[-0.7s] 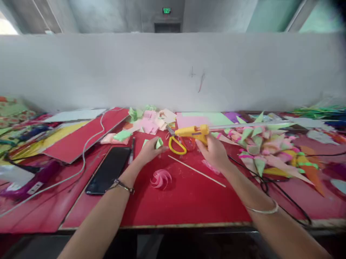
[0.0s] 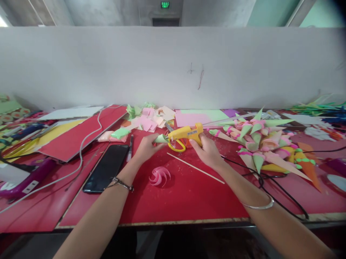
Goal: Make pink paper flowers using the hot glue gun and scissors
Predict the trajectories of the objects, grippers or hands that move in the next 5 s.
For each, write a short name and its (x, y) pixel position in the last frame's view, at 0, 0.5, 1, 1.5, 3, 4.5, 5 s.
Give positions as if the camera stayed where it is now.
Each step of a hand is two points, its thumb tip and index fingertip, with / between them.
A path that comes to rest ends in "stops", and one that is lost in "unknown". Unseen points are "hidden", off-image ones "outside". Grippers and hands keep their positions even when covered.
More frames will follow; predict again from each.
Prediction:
left hand: (167, 144)/(161, 144) (161, 141)/(162, 141) (159, 140)/(162, 137) (157, 140)/(161, 138) (157, 142)/(158, 138) (160, 143)/(161, 138) (158, 142)/(161, 137)
right hand: (191, 140)/(191, 139) (184, 146)/(192, 137) (188, 144)/(194, 138) (192, 146)/(191, 139) (193, 144)/(196, 136) (189, 146)/(193, 139) (191, 147)/(192, 141)

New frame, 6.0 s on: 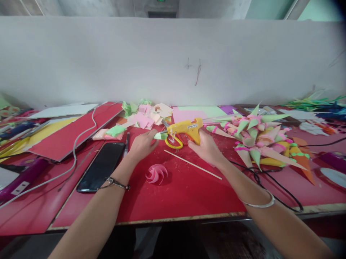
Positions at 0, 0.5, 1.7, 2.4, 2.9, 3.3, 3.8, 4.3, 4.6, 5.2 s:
yellow hot glue gun: (189, 127) (186, 130) (209, 123) (210, 127) stops
light green paper cone: (158, 136) (157, 136) (154, 135) (154, 136) (155, 139) (157, 139) (158, 144) (153, 145) (149, 146) (149, 146)
pink swirled paper flower: (156, 173) (156, 173) (156, 173) (156, 173) (154, 175) (155, 173) (160, 162) (169, 148) (168, 149) (166, 147)
left hand: (156, 141)/(155, 137) (154, 140)/(153, 139) (152, 140)/(151, 138) (152, 141)/(150, 141) (151, 144)/(151, 140) (152, 144)/(152, 141) (154, 147)/(153, 144) (164, 140)/(171, 135) (176, 159)/(175, 145) (174, 154)/(174, 148)
right hand: (189, 141)/(190, 135) (189, 143)/(189, 138) (210, 131)/(213, 128) (195, 139)/(197, 143) (156, 170)/(151, 167) (157, 169)/(152, 168) (166, 158)/(161, 157) (178, 141)/(174, 141) (175, 144)/(172, 145) (172, 151)/(168, 134)

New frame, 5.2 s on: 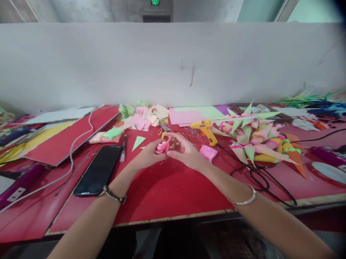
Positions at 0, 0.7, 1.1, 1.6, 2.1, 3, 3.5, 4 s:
pink swirled paper flower: (163, 147) (166, 151) (168, 148) (172, 141) (173, 144) stops
left hand: (170, 154)/(170, 148) (166, 156)/(169, 137) (171, 157)/(172, 138) (169, 140)/(173, 143) (168, 141)/(171, 145) (169, 143)/(174, 144) (169, 143)/(171, 143) (169, 144)/(169, 145)
right hand: (167, 152)/(164, 135) (161, 159)/(161, 147) (166, 152)/(166, 146) (170, 146)/(169, 140) (167, 152)/(164, 140) (170, 148)/(163, 140) (171, 149)/(165, 141) (170, 149)/(166, 142)

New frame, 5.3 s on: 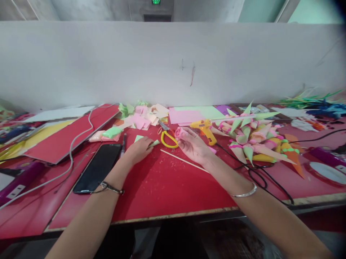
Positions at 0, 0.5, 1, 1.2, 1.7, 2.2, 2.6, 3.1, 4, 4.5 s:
light green paper cone: (155, 143) (161, 139) (164, 140) (164, 140) (165, 140) (165, 141) (166, 142) (165, 142) (162, 149) (162, 149)
pink swirled paper flower: (180, 134) (179, 140) (176, 139) (175, 137) (174, 139) (172, 142) (173, 141) (174, 142) (169, 148) (169, 149)
left hand: (154, 146)/(153, 146) (160, 144)/(162, 138) (161, 144)/(163, 139) (162, 145)/(164, 139) (164, 145)/(164, 138) (166, 145)/(164, 140) (166, 146)/(165, 141) (164, 145)/(163, 140) (165, 152)/(167, 151) (163, 151)/(164, 152)
right hand: (181, 134)/(182, 130) (180, 140)/(179, 136) (175, 140)/(176, 135) (175, 139)/(176, 134) (171, 142)/(172, 137) (172, 141)/(171, 140) (172, 141)/(171, 138) (172, 143)/(169, 141) (168, 151)/(165, 150) (167, 152)/(164, 150)

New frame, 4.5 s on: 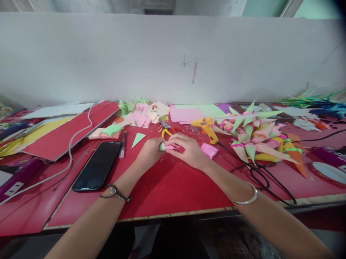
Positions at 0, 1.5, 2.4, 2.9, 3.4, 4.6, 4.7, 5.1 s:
light green paper cone: (163, 147) (164, 146) (167, 146) (161, 143) (164, 148) (165, 154) (165, 153) (172, 147)
pink swirled paper flower: (170, 147) (171, 145) (172, 145) (171, 141) (173, 144) (172, 151) (171, 152) (168, 155)
left hand: (164, 149)/(164, 150) (163, 148)/(163, 146) (164, 148)/(166, 137) (166, 149)/(164, 150) (172, 152)/(172, 151) (173, 161)/(175, 156) (174, 162)/(174, 157) (176, 165)/(176, 157)
right hand: (169, 150)/(166, 148) (170, 145)/(169, 142) (167, 148)/(167, 133) (169, 149)/(166, 134) (167, 148)/(165, 140) (166, 160)/(159, 152) (165, 162)/(158, 151) (162, 166)/(158, 155)

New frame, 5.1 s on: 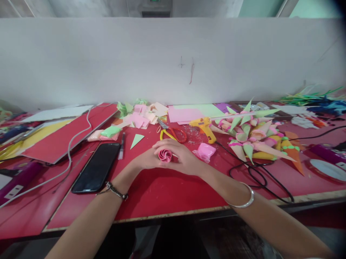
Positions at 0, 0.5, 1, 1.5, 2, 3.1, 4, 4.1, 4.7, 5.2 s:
light green paper cone: (169, 148) (177, 141) (175, 146) (175, 147) (176, 147) (174, 145) (171, 140) (170, 139) (170, 141) (167, 140)
pink swirled paper flower: (165, 155) (169, 138) (170, 144) (170, 147) (170, 147) (166, 144) (164, 135) (163, 135) (163, 138) (160, 134)
left hand: (174, 165)/(173, 158) (163, 140)/(164, 131) (166, 142)/(170, 140) (167, 144)/(171, 143) (167, 147)/(171, 147) (165, 142)/(171, 140) (161, 137)/(165, 126) (161, 136)/(166, 126) (169, 145)/(167, 138) (166, 141)/(164, 137)
right hand: (160, 166)/(155, 155) (169, 146)/(169, 141) (168, 151)/(169, 148) (170, 152)/(170, 149) (170, 153)/(170, 149) (169, 150)/(167, 139) (167, 146)/(167, 146) (167, 144)/(164, 144) (166, 146)/(163, 137) (166, 148)/(165, 144)

